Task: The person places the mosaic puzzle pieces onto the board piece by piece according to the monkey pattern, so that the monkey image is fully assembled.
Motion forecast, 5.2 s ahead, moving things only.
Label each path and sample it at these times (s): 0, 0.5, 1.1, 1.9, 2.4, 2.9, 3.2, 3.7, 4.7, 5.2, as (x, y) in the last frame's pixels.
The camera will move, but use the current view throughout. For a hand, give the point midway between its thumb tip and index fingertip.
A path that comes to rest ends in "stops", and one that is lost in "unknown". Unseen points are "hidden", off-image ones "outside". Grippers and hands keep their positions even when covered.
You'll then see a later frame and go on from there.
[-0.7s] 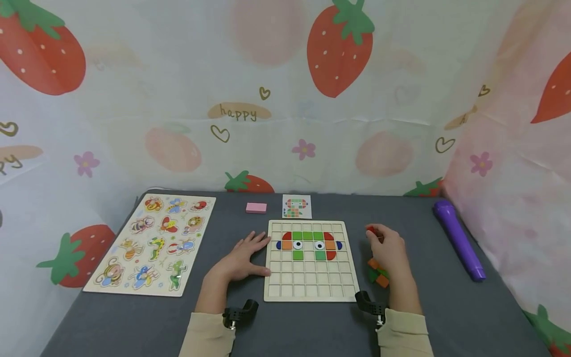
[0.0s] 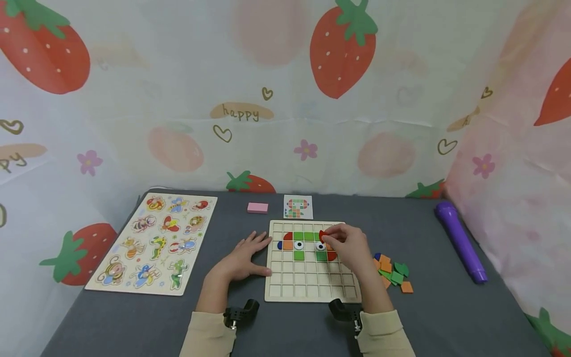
red quarter-circle tile: (322, 235) (292, 252) stops
orange square tile: (385, 265) (385, 265) (385, 265) (385, 265) (385, 265) (385, 265) (385, 265) (387, 267) (345, 253) (306, 264)
right hand: (318, 232) (290, 245) (284, 247) (287, 250) (312, 238) (346, 237) (365, 245) (375, 260) (339, 246) (302, 255)

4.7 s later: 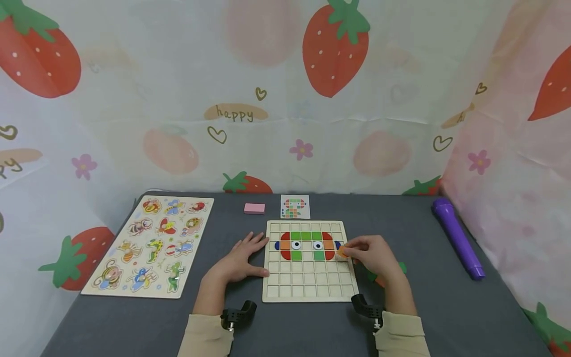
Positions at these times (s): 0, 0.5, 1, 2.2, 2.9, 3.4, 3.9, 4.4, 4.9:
orange square tile: (342, 252) (303, 264) (297, 266) stops
orange square tile: hidden (382, 258) (382, 258) hidden (381, 258) (381, 258) (378, 252) (331, 254) (310, 264)
right hand: (336, 245) (300, 255) (293, 259) (352, 249) (372, 249) (372, 253) (368, 249) (328, 247) (305, 255)

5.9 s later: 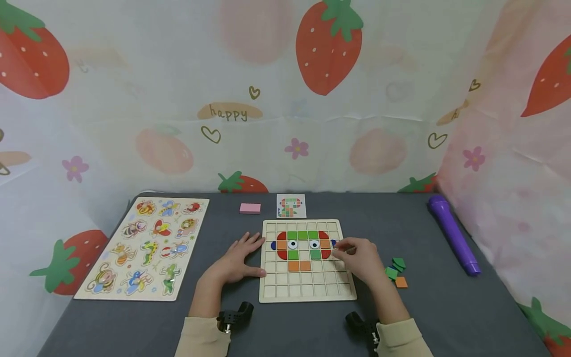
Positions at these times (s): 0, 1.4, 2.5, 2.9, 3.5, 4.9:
orange square tile: hidden (366, 260) (333, 256) (312, 268) (307, 278) (306, 277)
right hand: (327, 246) (356, 255) (326, 250) (309, 261) (302, 268) (383, 266)

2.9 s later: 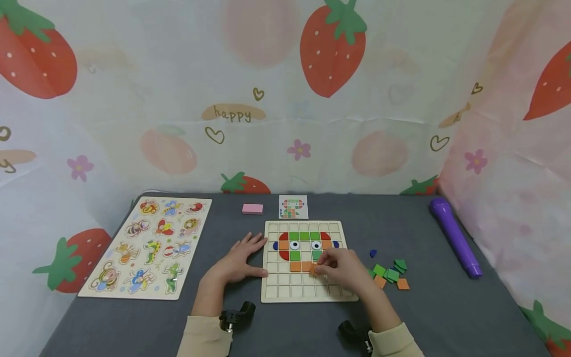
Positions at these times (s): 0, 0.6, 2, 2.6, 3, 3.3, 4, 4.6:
orange square tile: (314, 269) (309, 279) stops
orange square tile: (403, 284) (403, 284) (403, 284) (405, 284) (403, 260) (378, 251) (330, 264) (311, 280)
right hand: (311, 262) (304, 268) (385, 267) (393, 277) (389, 255) (368, 246) (324, 256) (308, 272)

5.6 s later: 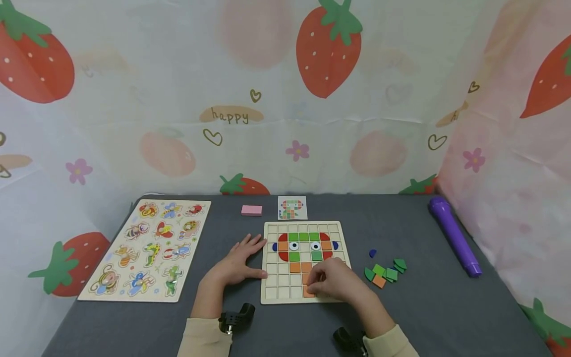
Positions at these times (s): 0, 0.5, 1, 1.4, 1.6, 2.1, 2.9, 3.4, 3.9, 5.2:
green square tile: (391, 274) (391, 274) (391, 273) (391, 273) (392, 271) (375, 261) (326, 266) (305, 274) (297, 278) (295, 279)
right hand: (302, 281) (324, 264) (362, 254) (379, 268) (380, 267) (364, 257) (320, 257) (301, 265) (293, 268) (348, 256)

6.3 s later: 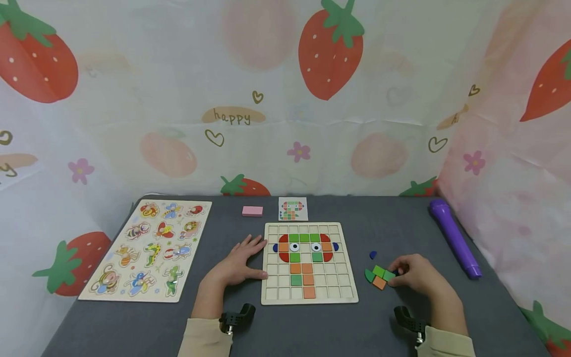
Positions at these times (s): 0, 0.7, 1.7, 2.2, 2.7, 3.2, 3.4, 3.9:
green square tile: (389, 276) (373, 262) (325, 268) (296, 289) stops
right hand: (378, 272) (363, 256) (321, 262) (294, 280) (294, 282) (294, 282) (304, 273) (340, 255)

